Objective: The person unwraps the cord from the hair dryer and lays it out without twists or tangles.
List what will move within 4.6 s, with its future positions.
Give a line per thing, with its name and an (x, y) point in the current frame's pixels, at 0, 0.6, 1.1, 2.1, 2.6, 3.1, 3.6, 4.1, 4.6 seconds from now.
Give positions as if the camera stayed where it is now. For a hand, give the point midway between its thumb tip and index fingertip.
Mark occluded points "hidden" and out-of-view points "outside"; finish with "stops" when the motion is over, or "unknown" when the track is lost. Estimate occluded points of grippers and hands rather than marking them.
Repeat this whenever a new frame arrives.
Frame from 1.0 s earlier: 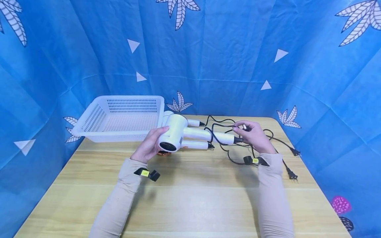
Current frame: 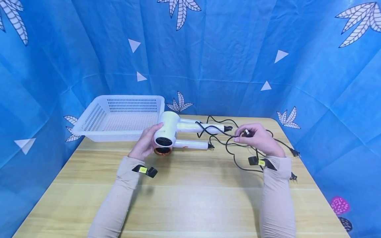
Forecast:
white hair dryer: (174, 128) (172, 125) (172, 125) (175, 132) (171, 129) (162, 129) (156, 145) (158, 157) (163, 165)
black power cord with plug: (230, 145) (227, 149) (230, 149) (244, 141) (249, 141) (257, 150) (256, 165) (257, 172) (257, 179)
left hand: (161, 125) (158, 122) (158, 121) (163, 128) (160, 125) (148, 128) (141, 144) (144, 156) (150, 162)
right hand: (233, 138) (229, 145) (225, 146) (239, 121) (250, 118) (268, 127) (291, 137) (337, 138) (334, 146)

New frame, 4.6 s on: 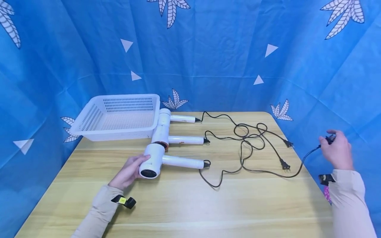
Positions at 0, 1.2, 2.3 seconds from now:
right hand: (323, 134) (286, 146) unknown

